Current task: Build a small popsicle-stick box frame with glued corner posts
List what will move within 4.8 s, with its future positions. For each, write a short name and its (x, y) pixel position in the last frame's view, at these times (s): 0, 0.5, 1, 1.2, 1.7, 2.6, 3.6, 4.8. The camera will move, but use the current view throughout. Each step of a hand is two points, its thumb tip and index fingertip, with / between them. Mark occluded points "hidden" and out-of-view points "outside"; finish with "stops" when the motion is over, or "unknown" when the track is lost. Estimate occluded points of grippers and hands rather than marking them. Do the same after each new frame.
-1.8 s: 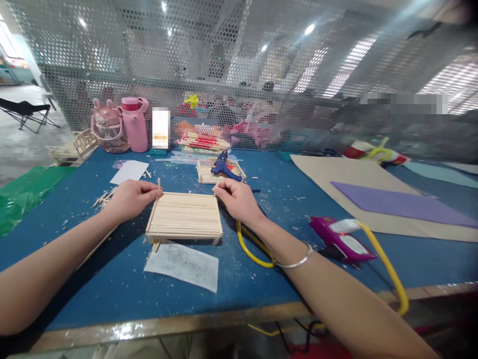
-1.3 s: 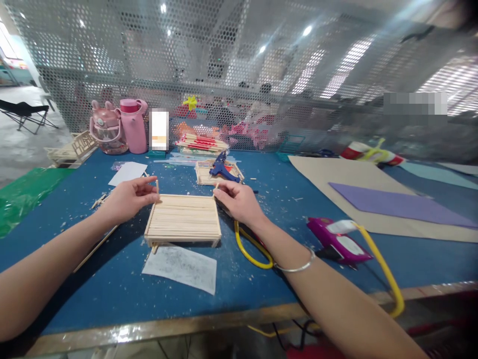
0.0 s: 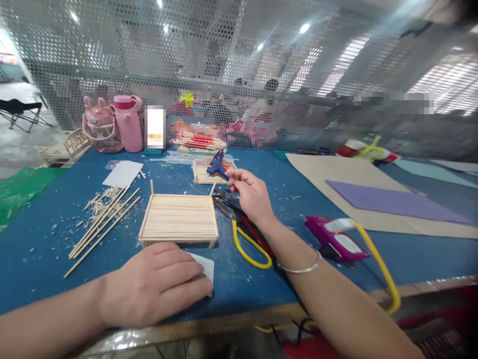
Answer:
left hand: (192, 293)/(212, 284) (190, 283)/(209, 275) (190, 282)/(207, 272) (188, 284)/(207, 273) (186, 265)/(205, 250) stops
right hand: (235, 182)/(225, 176) (234, 183)/(225, 180) (230, 181)/(223, 180) (232, 182)/(222, 180) (214, 190)/(212, 188) (212, 192)/(211, 198) (224, 189)/(208, 184) (211, 191)/(209, 195)

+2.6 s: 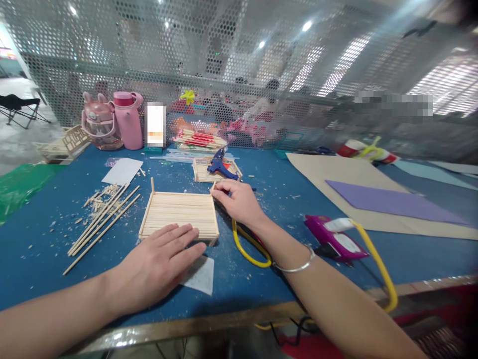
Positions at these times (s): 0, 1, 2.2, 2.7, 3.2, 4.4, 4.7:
left hand: (185, 260)/(205, 247) (186, 260)/(204, 248) (186, 260)/(204, 249) (188, 261)/(205, 248) (201, 192)/(202, 198) (207, 194)/(207, 195) (200, 189)/(204, 183)
right hand: (212, 190)/(212, 196) (224, 187)/(209, 183) (212, 190)/(209, 194) (218, 187)/(212, 181) (212, 187)/(211, 190) stops

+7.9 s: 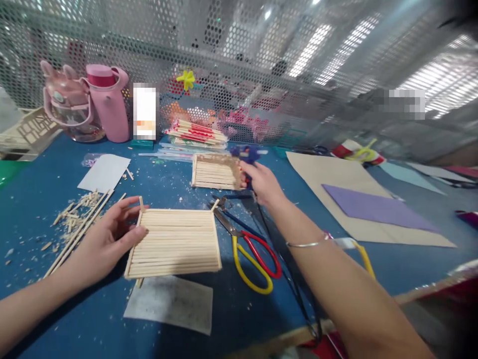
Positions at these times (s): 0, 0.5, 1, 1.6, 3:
blue hot glue gun: (248, 155) (302, 200) (282, 222) (258, 248) (264, 244)
right hand: (238, 163)/(236, 167) (282, 218)/(272, 202) unknown

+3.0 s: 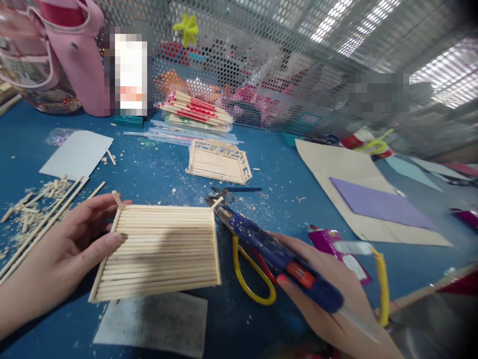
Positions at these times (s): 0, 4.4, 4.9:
blue hot glue gun: (278, 258) (304, 183) (308, 183)
right hand: (275, 264)/(262, 235) (349, 172)/(315, 187) (340, 194)/(317, 204)

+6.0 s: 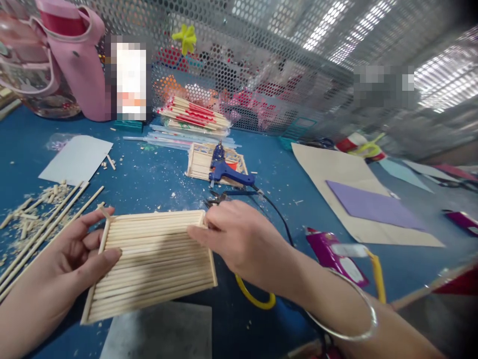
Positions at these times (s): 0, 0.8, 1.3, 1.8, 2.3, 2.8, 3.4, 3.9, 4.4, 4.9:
wooden stick box frame: (152, 261) (152, 261) (152, 262) (151, 263) (152, 262) (153, 261) (158, 240) (108, 216) (121, 194) (132, 189)
short wooden post stick: hidden (212, 210) (214, 208) (212, 207) (210, 207) (211, 204) (207, 197) (193, 126) (182, 121) (178, 131)
bunch of short wooden sticks: hidden hidden hidden hidden hidden hidden (117, 300) (117, 300) (122, 274) (122, 279)
left hand: (121, 244)/(111, 211) (121, 244)/(113, 213) (119, 245)/(110, 212) (120, 246)/(109, 212) (120, 246)/(109, 212) (121, 246)/(111, 213) (120, 229)/(112, 191) (27, 239)/(25, 161) (60, 198)/(52, 149) (98, 192)/(80, 154)
right hand: (206, 231)/(201, 236) (217, 209)/(213, 214) (217, 206)/(209, 209) (213, 204)/(207, 211) (211, 203)/(205, 212) (215, 207)/(209, 188) outside outside (108, 296)/(119, 237) (105, 306)/(110, 246)

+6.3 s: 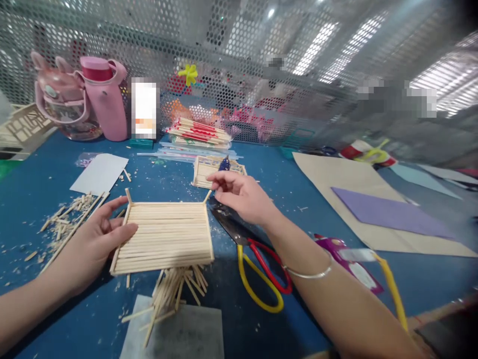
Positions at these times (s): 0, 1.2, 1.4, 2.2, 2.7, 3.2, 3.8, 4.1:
wooden stick box frame: (164, 236) (166, 238) (166, 238) (166, 237) (166, 238) (166, 236) (165, 248) (159, 252)
short wooden post stick: (208, 195) (205, 196) (205, 196) (207, 196) (206, 198) (205, 194) (206, 207) (201, 205)
left hand: (143, 224)/(132, 198) (143, 228)/(131, 206) (143, 227)/(132, 206) (145, 228)/(131, 206) (145, 228)/(131, 205) (147, 224)/(131, 204) (88, 224)/(71, 231) (73, 223)/(69, 227)
right hand: (216, 194)/(206, 182) (204, 196)/(203, 202) (204, 196)/(204, 203) (209, 199)/(205, 191) (218, 199)/(200, 192) (224, 196)/(227, 161) (225, 214)/(226, 218) (200, 240)/(219, 256)

